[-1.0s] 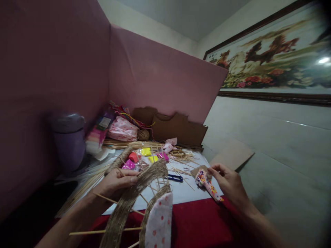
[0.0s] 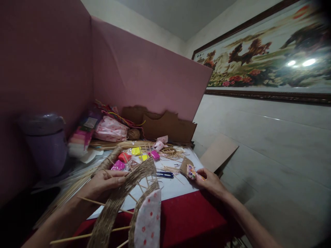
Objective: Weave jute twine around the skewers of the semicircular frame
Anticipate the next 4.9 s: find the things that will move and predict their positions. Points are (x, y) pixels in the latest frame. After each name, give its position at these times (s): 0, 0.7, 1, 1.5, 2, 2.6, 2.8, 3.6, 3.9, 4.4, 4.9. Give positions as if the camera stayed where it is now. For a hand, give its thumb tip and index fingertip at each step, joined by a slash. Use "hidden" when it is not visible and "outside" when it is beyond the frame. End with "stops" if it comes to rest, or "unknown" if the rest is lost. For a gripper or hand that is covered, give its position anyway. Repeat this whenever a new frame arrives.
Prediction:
floral hot glue gun: (193, 174) (210, 161) (182, 159) (121, 161) (93, 155) (95, 154) (100, 154) (105, 150) (96, 150) (98, 150) (102, 150)
small brown cardboard scrap: (187, 168) (186, 175) stops
left hand: (131, 179)/(133, 174) (130, 180)/(134, 176) (130, 182)/(135, 181) (128, 181)/(134, 181) (128, 181)/(137, 179) stops
right hand: (195, 177)/(196, 175) (205, 164)/(203, 167) (194, 166)/(190, 171) (162, 172)/(170, 180) (153, 165)/(159, 170) (150, 167)/(154, 167) (150, 165)/(154, 166) (146, 163)/(152, 161) (144, 161)/(156, 160) (143, 159)/(155, 160) (144, 160)/(153, 158)

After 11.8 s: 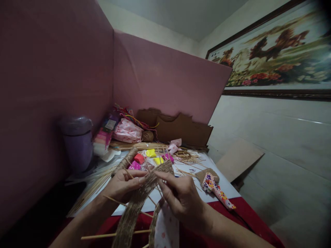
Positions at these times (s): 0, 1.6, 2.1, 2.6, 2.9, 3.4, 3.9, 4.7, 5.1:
semicircular skewer frame woven with jute: (147, 208) (145, 207) (144, 200) (150, 197) (151, 198) (155, 196) (160, 191) stops
left hand: (147, 180)/(153, 169) (146, 176)/(149, 171) (136, 168)/(144, 166) (137, 169)/(139, 173) (138, 170)/(136, 175) (139, 174)/(141, 171) (139, 175)/(141, 174) (132, 165)/(133, 168) (130, 163)/(128, 167)
right hand: (161, 186)/(153, 172) (173, 169)/(160, 176) (154, 175)/(152, 172) (160, 175)/(157, 172) (161, 174)/(159, 172) (164, 170)/(163, 168) (169, 164)/(169, 164) (171, 162)/(172, 158) (171, 161)/(171, 159)

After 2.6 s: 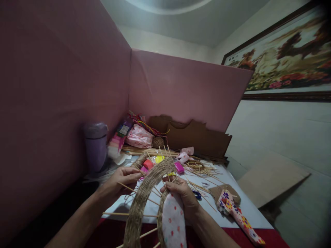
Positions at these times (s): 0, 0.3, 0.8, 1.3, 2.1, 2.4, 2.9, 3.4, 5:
semicircular skewer frame woven with jute: (155, 205) (156, 207) (160, 206) (166, 201) (168, 198) (168, 199) (168, 197) (168, 196) (172, 194)
left hand: (144, 174)/(145, 179) (145, 175)/(143, 180) (146, 179)/(148, 177) (145, 181)/(148, 180) (139, 170)/(140, 173) (137, 167)/(136, 171) (139, 181)/(142, 181) (140, 183)/(144, 184) (143, 183)/(146, 186)
right hand: (166, 183)/(164, 180) (168, 182)/(166, 180) (171, 178)/(170, 177) (178, 172)/(177, 172) (180, 171)/(181, 167) (179, 170)/(181, 168) (180, 169)/(181, 167) (181, 168)/(182, 168) (184, 165)/(186, 167)

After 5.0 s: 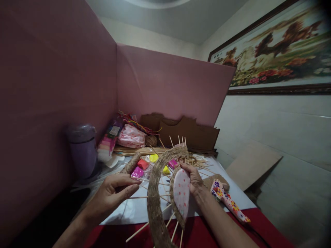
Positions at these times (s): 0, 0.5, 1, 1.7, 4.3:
semicircular skewer frame woven with jute: (168, 191) (167, 192) (166, 193) (166, 193) (172, 178)
left hand: (138, 185)/(141, 187) (135, 185)/(139, 186) (141, 188)/(143, 191) (146, 191)/(140, 198) (148, 195)/(151, 196)

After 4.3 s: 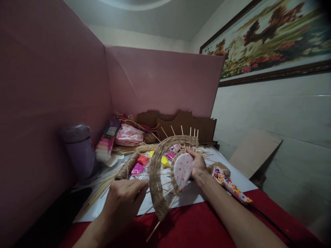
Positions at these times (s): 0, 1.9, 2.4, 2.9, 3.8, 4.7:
semicircular skewer frame woven with jute: (172, 169) hidden (177, 156) (180, 154) (182, 152) (182, 152)
left hand: (146, 185)/(150, 186) (151, 186)/(153, 195) (149, 190)/(156, 187) (149, 188)/(153, 188) (153, 195)/(161, 192) (150, 192)/(157, 193)

